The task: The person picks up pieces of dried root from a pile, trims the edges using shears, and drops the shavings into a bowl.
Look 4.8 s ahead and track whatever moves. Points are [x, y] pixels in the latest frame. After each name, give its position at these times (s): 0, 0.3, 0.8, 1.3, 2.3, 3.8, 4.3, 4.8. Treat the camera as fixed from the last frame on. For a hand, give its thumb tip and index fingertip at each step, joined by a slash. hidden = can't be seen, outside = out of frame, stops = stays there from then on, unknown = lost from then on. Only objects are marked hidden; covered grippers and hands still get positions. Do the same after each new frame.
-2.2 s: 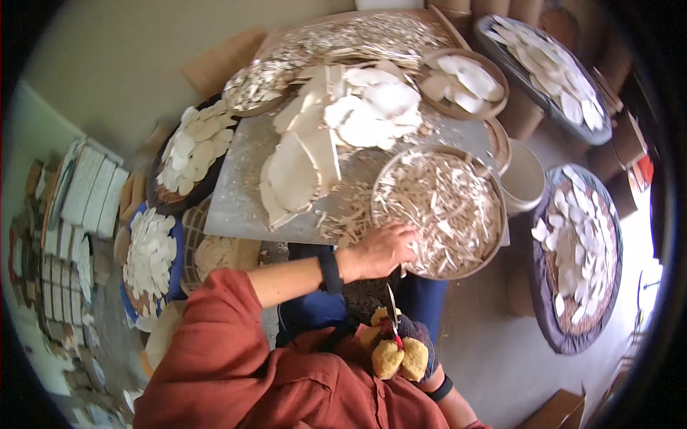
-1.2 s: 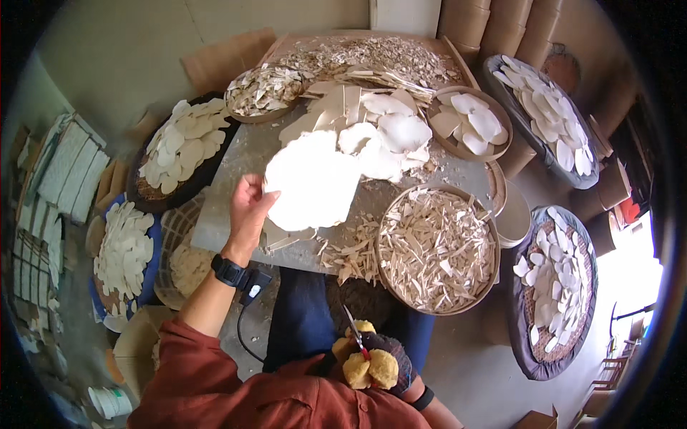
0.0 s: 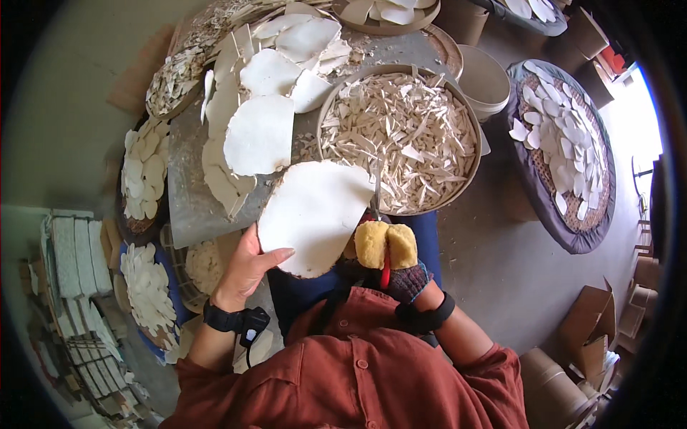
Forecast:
red shears with yellow padded handles: [380, 227] [376, 233] [381, 235] [366, 238] [344, 254] [350, 246] stops
large oval white root slice: [313, 214] [308, 179] [320, 173] [302, 198] [267, 219] [282, 229] [281, 238] [276, 238]
left hand: [287, 250]/[281, 214] [276, 204]/[248, 180] [291, 192]/[264, 153] [274, 212]/[255, 167] [253, 217]/[224, 200] [277, 224]/[258, 189] [279, 233]/[260, 193] [277, 230]/[260, 190]
right hand: [394, 231]/[369, 227] [366, 252]/[362, 242] [370, 254]/[361, 244] [359, 255]/[351, 249] [337, 271]/[332, 262] [341, 282]/[335, 263] [345, 271]/[335, 259] [349, 268]/[342, 259]

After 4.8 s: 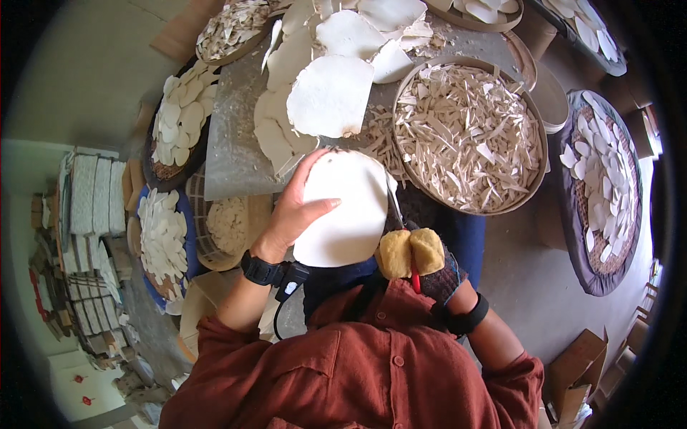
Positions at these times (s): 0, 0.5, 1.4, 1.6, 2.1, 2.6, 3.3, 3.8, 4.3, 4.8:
red shears with yellow padded handles: [407, 234] [418, 224] [405, 230] [404, 228] [399, 231] [395, 236] [401, 225] [400, 228] [406, 232] [415, 236]
large oval white root slice: [341, 208] [352, 185] [330, 182] [336, 182] [335, 190] [340, 194] [340, 191] [339, 187] [340, 187] [143, 121]
left hand: [337, 199]/[324, 152] [313, 205]/[298, 180] [315, 193]/[281, 158] [318, 189]/[289, 151] [318, 191]/[296, 149] [323, 192]/[304, 149] [324, 190]/[304, 145] [322, 177]/[308, 143] [325, 174]/[315, 137] [163, 144]/[159, 134]
right hand: [400, 255]/[393, 244] [407, 245]/[397, 236] [388, 256]/[384, 241] [389, 252]/[381, 238] [389, 253]/[381, 243] [385, 260]/[382, 247] [390, 246]/[385, 235] [393, 246]/[386, 237] [390, 266]/[386, 249] [405, 261]/[401, 247]

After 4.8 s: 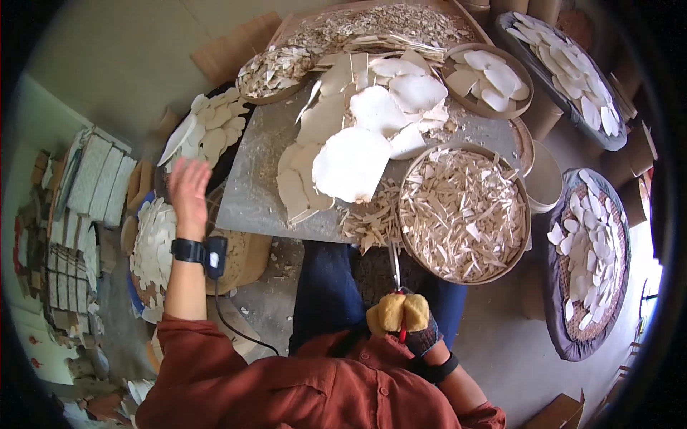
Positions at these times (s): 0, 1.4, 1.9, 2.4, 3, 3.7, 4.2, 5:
red shears with yellow padded handles: [398, 295] [400, 292] [395, 289] [387, 291] [387, 290] [393, 281] [411, 286] [426, 288]
broad white root slice: [351, 164] [355, 238] [355, 240] [348, 238] [330, 227] [300, 206] [307, 237] [396, 249]
left hand: [192, 167]/[189, 156] [333, 248]/[322, 213] [342, 249]/[328, 209] [328, 244]/[325, 214] [308, 226]/[316, 229] [281, 230]/[278, 224] [298, 252]/[294, 220] [373, 273]/[366, 241]
right hand: [387, 314]/[385, 302] [384, 310]/[384, 298] [388, 299]/[379, 293] [380, 302]/[373, 296] [393, 297]/[379, 294] [387, 282]/[379, 279] [400, 287]/[397, 284] [404, 307]/[409, 291]

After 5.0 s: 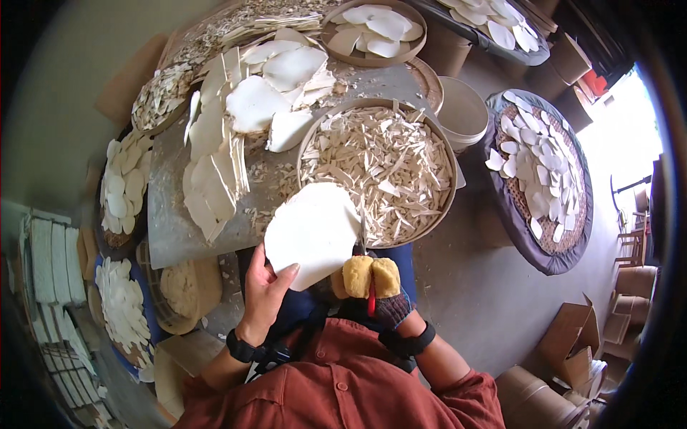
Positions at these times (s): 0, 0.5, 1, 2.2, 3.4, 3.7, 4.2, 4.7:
red shears with yellow padded handles: [367, 261] [354, 263] [343, 261] [340, 271] [346, 263] [342, 267] [344, 269] [340, 272]
broad white root slice: [312, 234] [295, 227] [280, 234] [266, 226] [293, 232] [286, 233] [285, 244] [277, 248]
left hand: [295, 266]/[280, 236] [284, 259]/[252, 225] [265, 262]/[244, 221] [240, 236]/[214, 214] [279, 236]/[258, 201] [272, 238]/[252, 202] [271, 245]/[261, 204] [264, 240]/[261, 212]
right hand: [351, 286]/[350, 269] [341, 291]/[336, 274] [334, 287]/[331, 275] [331, 290]/[325, 280] [338, 288]/[332, 277] [337, 283]/[329, 277] [341, 284]/[332, 277] [336, 291]/[329, 281]

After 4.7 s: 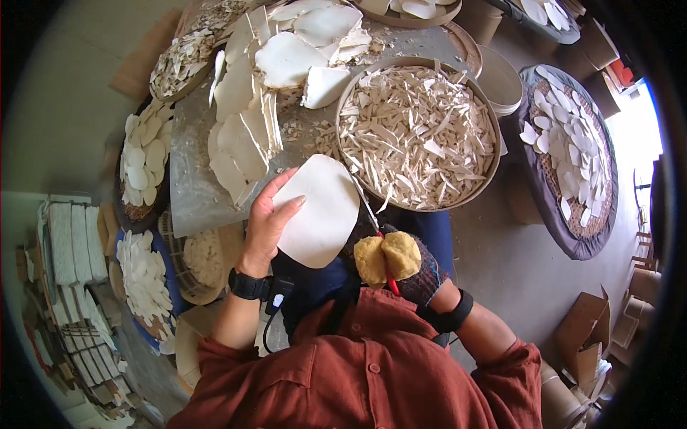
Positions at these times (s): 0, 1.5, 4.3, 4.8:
red shears with yellow padded handles: [381, 238] [384, 265] [384, 259] [402, 197]
broad white root slice: [317, 210] [291, 264] hidden hidden
left hand: [304, 200]/[299, 171] [289, 245]/[302, 216] unknown
right hand: [377, 257]/[369, 247] [386, 282]/[376, 267] [378, 271]/[375, 263] [425, 193]/[428, 160]

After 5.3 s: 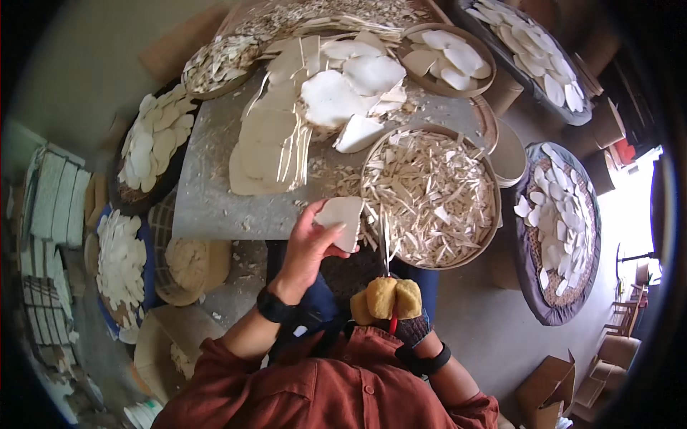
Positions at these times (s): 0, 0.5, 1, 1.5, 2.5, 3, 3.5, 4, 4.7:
red shears with yellow padded handles: [389, 281] [387, 274] [386, 276] [384, 274] [386, 276] [394, 276] [391, 279] [418, 291] [449, 321]
small white root piece: [340, 221] [364, 239] [363, 230] [361, 241] [372, 237] [367, 231] [379, 228] [427, 197] [529, 106]
left hand: [340, 227]/[333, 202] [361, 245]/[353, 215] [358, 234]/[358, 211] [360, 241]/[363, 221] [371, 234]/[376, 214] [363, 228]/[358, 203] [381, 228]/[383, 207] [430, 194]/[437, 176] [521, 135]/[505, 109]
right hand: [397, 287]/[380, 282] [367, 297]/[364, 281] [371, 302]/[370, 287] [375, 288]/[366, 281] [377, 292]/[373, 279] [394, 288]/[383, 276] [375, 299]/[374, 285] [407, 306]/[402, 296] [435, 336]/[437, 320]

